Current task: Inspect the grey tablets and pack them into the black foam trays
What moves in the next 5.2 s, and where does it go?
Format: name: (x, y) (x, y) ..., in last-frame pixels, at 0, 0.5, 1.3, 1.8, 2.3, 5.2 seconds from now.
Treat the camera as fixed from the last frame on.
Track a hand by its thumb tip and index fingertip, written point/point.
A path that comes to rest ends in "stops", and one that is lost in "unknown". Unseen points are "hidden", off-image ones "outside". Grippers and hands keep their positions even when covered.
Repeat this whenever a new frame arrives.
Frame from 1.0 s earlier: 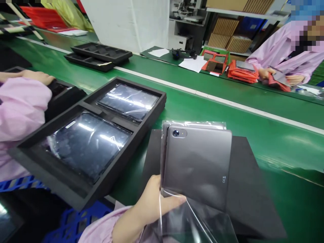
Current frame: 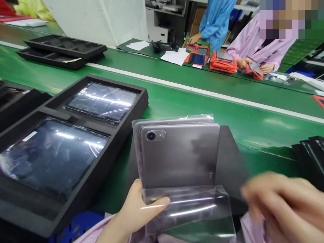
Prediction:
grey tablet in plastic sleeve: (180, 174) (174, 171) (171, 173) (273, 179) (214, 149) (217, 160)
grey tablet in plastic sleeve: hidden hidden hidden (152, 164) (153, 167) (165, 170)
left hand: (171, 194)/(165, 184) (177, 193)/(164, 181) (162, 178)/(154, 177) (146, 167)/(145, 162) (143, 170)/(136, 165) (150, 181)/(148, 182)
right hand: (242, 162)/(235, 170) (210, 140)/(207, 144) (198, 168)/(206, 161) (298, 191)/(290, 169) (188, 149)/(181, 153) unknown

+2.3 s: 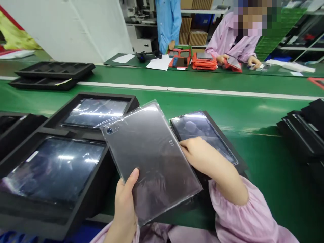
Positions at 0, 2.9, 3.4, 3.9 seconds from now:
grey tablet in plastic sleeve: (204, 137) (205, 145) stops
grey tablet in plastic sleeve: (151, 162) (161, 162) (87, 194) (148, 183)
left hand: (141, 165)/(135, 163) (149, 173)/(148, 176) (146, 162)/(147, 164) (127, 158)/(124, 162)

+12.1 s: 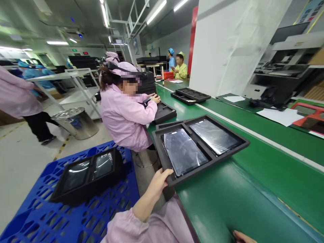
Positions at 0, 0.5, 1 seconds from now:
black foam tray: (198, 142) (219, 188) outside
tablet in plastic sleeve: (182, 151) (196, 183) (218, 236)
tablet in plastic sleeve: (215, 136) (249, 200) outside

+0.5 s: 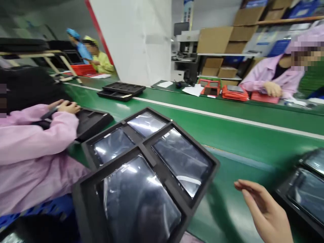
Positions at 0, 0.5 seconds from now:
black foam tray: (169, 165) (208, 206)
tablet in plastic sleeve: (151, 175) (180, 201)
tablet in plastic sleeve: (187, 160) (245, 220)
right hand: (215, 192)/(217, 182) (247, 193)/(250, 192)

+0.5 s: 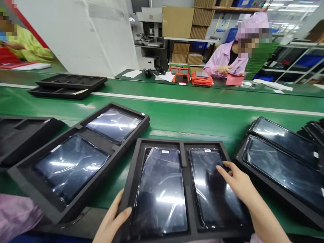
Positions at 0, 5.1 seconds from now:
black foam tray: (187, 186) (184, 157)
tablet in plastic sleeve: (161, 191) (187, 154)
tablet in plastic sleeve: (215, 187) (195, 161)
right hand: (216, 164)/(219, 162) (202, 158)/(198, 147)

